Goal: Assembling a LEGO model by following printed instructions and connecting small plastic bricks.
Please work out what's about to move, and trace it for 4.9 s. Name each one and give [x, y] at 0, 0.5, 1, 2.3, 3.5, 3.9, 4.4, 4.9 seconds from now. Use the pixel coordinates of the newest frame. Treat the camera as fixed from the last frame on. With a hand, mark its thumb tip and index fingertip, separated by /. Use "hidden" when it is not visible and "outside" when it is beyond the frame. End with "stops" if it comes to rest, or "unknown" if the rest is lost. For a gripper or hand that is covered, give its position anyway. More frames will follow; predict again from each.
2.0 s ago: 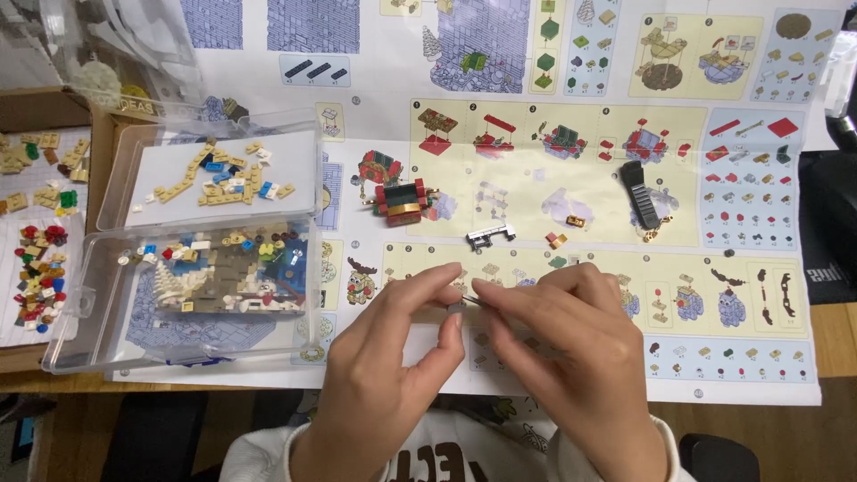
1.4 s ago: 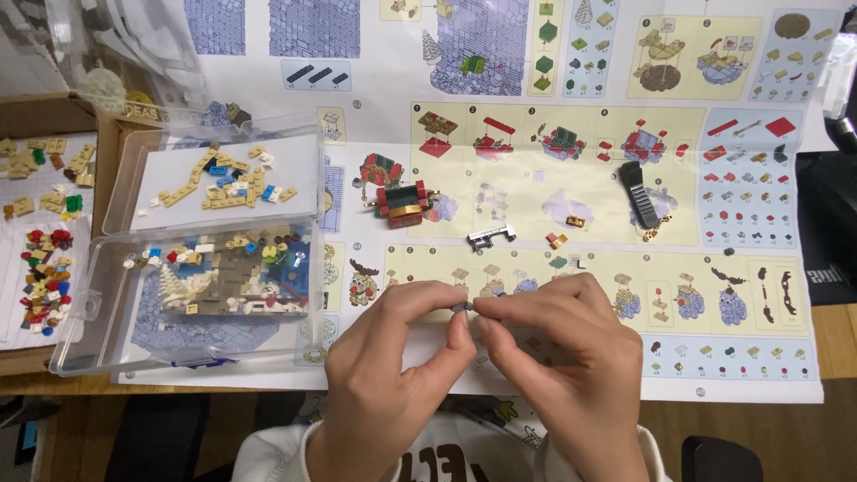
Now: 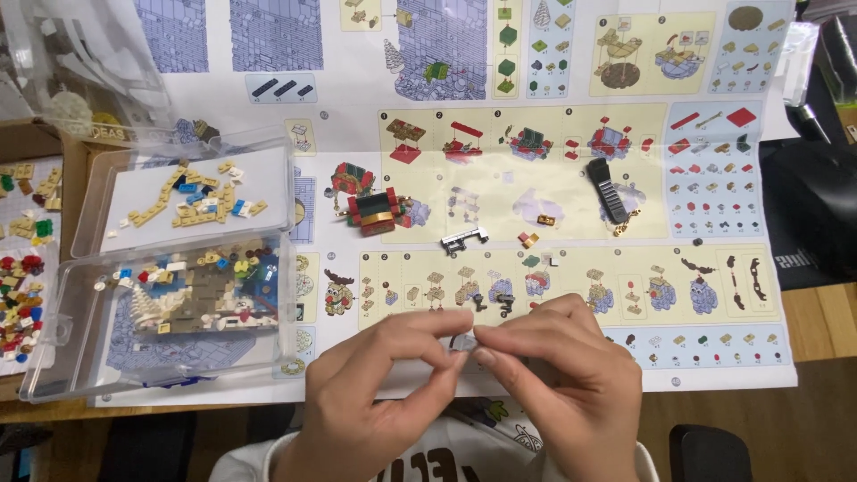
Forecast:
gray LEGO plate assembly: [463, 341] [449, 321] [449, 276] [453, 264] [471, 306] [472, 315] [445, 276] [462, 283]
left hand: [461, 357]/[448, 360] [441, 342]/[422, 347] [440, 297]/[438, 303] [437, 285]/[438, 281] [464, 317]/[447, 308] [468, 330]/[445, 328] [435, 289]/[439, 248] [457, 298]/[461, 267]
right hand: [480, 355]/[481, 335] [578, 290]/[582, 276] [582, 389]/[577, 399] [556, 307]/[552, 287] [489, 307]/[490, 294] [488, 310]/[494, 307] [494, 317]/[488, 285] [494, 302]/[490, 282]

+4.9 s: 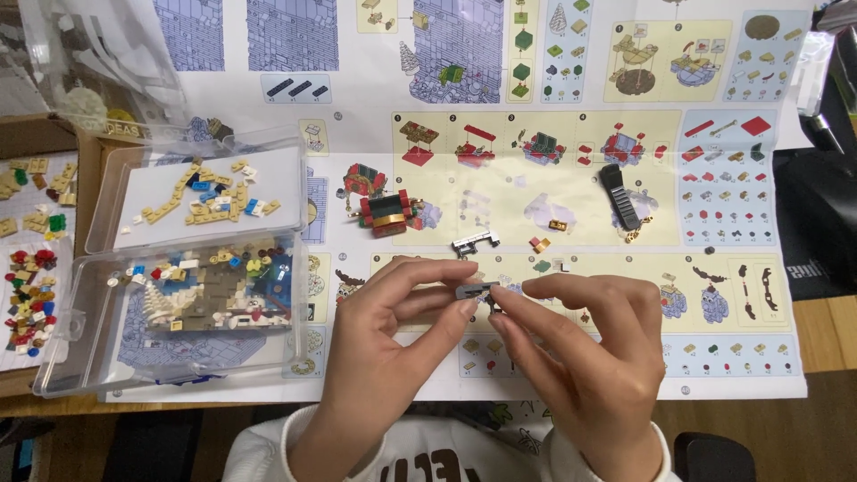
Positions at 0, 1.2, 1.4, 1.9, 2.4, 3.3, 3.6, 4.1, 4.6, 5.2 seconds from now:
gray LEGO plate assembly: [474, 289] [481, 303] [477, 291] [477, 279] [475, 287] [480, 305] [481, 303] [493, 298] [500, 312] [490, 305]
small dark gray LEGO post: [516, 308] [516, 308] [516, 308] [516, 308] [510, 296] [496, 310] hidden hidden hidden hidden
left hand: [469, 304]/[473, 273] [481, 315]/[477, 284] [477, 305]/[469, 281] [472, 292]/[461, 270] [469, 298]/[458, 278] [475, 318]/[464, 302] [471, 316]/[460, 301] [474, 310]/[462, 301] [484, 320]/[475, 310] [472, 317]/[463, 304]
right hand: [507, 309]/[503, 290] [516, 309]/[510, 296] [514, 298]/[501, 282] [544, 312]/[545, 282] [529, 307]/[519, 284] [511, 306]/[507, 293] [507, 300]/[505, 293] [500, 325]/[519, 281] [502, 322]/[515, 299] [505, 314]/[504, 298]

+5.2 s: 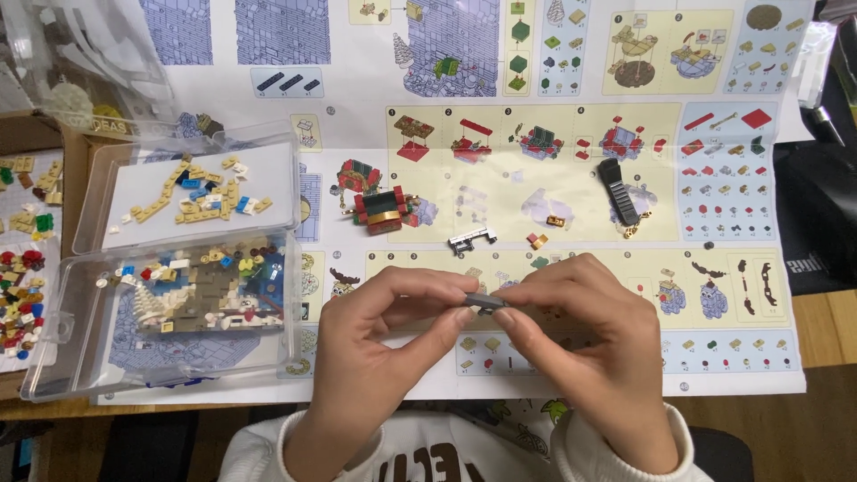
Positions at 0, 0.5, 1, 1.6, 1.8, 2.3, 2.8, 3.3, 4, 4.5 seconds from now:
gray LEGO plate assembly: [485, 303] [480, 327] [447, 292] [485, 280] [485, 278] [515, 319] [513, 335] [509, 325] [488, 312] [484, 310]
left hand: [467, 315]/[458, 302] [481, 339]/[489, 306] [454, 301]/[449, 289] [488, 293]/[492, 266] [496, 286]/[501, 263] [489, 328]/[515, 333] [498, 342]/[510, 347] [484, 331]/[498, 344] [482, 332]/[467, 322] [477, 329]/[458, 326]
right hand: [501, 311]/[500, 296] [504, 343]/[509, 325] [642, 303]/[655, 281] [531, 286]/[530, 272] [518, 281]/[515, 272] [527, 320]/[517, 314] [524, 335]/[520, 334] [522, 325]/[515, 327] [526, 319]/[513, 302] [514, 321]/[509, 307]

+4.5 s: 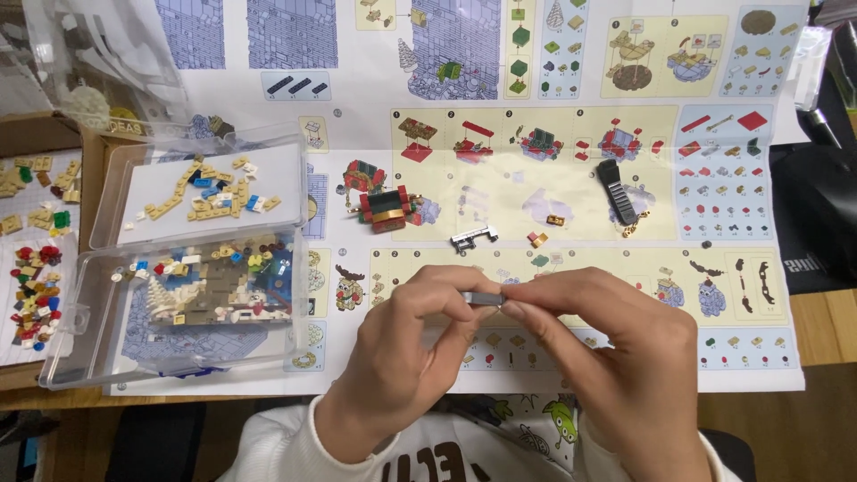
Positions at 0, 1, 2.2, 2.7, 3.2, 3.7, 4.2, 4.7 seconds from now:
gray LEGO plate assembly: [485, 299] [451, 261] [441, 256] [469, 279] [465, 265] [496, 274] [503, 291] [500, 296]
left hand: [478, 318]/[460, 313] [455, 274]/[437, 271] [447, 270]/[423, 260] [465, 282]/[446, 275] [471, 277]/[450, 270] [466, 279]/[484, 258] [477, 300]/[498, 273] [481, 303]/[499, 278]
right hand: [513, 309]/[509, 296] [484, 280]/[472, 266] [472, 278]/[470, 258] [487, 287]/[493, 277] [492, 284]/[490, 274] [490, 306]/[512, 262] [501, 306]/[523, 273] [503, 312]/[523, 283]

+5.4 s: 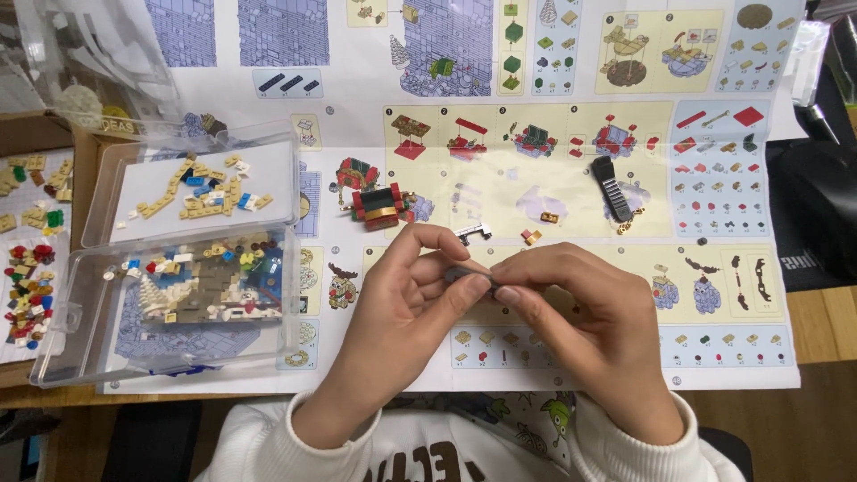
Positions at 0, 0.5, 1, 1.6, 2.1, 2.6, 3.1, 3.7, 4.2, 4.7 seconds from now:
gray LEGO plate assembly: [469, 277] [494, 267] [482, 254] [490, 265] [473, 252] [488, 268] [488, 278] [497, 266] [486, 237] [481, 228]
tiny dark round LEGO piece: [702, 241] [702, 241] [713, 242] [507, 275] hidden hidden hidden hidden hidden hidden
left hand: [481, 280]/[461, 261] [499, 262]/[505, 235] [488, 260]/[501, 233] [477, 270]/[474, 253] [467, 280]/[437, 255] [475, 293]/[437, 279] [468, 298]/[419, 294] [476, 290]/[426, 292] [475, 270]/[443, 253] [471, 259]/[437, 252]
right hand: [505, 290]/[496, 281] [529, 292]/[531, 241] [709, 252]/[717, 232] [506, 277]/[521, 279] [481, 293]/[480, 293] [483, 299]/[497, 296] [479, 303]/[493, 309] [484, 299]/[495, 292] [488, 273]/[501, 266] [492, 267]/[488, 258]

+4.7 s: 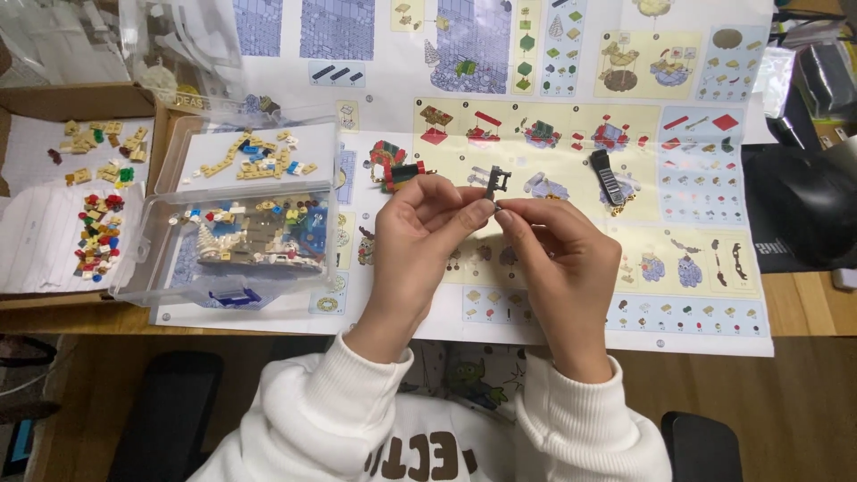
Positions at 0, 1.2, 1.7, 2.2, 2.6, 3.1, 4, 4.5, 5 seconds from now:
gray LEGO plate assembly: [497, 183] [494, 199] [490, 207] [493, 211] [459, 244] [453, 218] [481, 229] [485, 235] [480, 219]
left hand: [487, 210]/[459, 203] [487, 220]/[461, 212] [481, 222]/[449, 206] [478, 219]/[440, 222] [450, 255]/[449, 235] [440, 235]/[444, 219] [468, 244]/[460, 212] [468, 241]/[451, 229] [466, 237]/[443, 211]
right hand: [505, 215]/[501, 209] [508, 216]/[509, 210] [507, 215]/[502, 218] [499, 226]/[504, 223] [482, 267]/[476, 259] [476, 251]/[479, 215] [489, 243]/[492, 243] [492, 247]/[493, 244] [482, 242]/[488, 238]

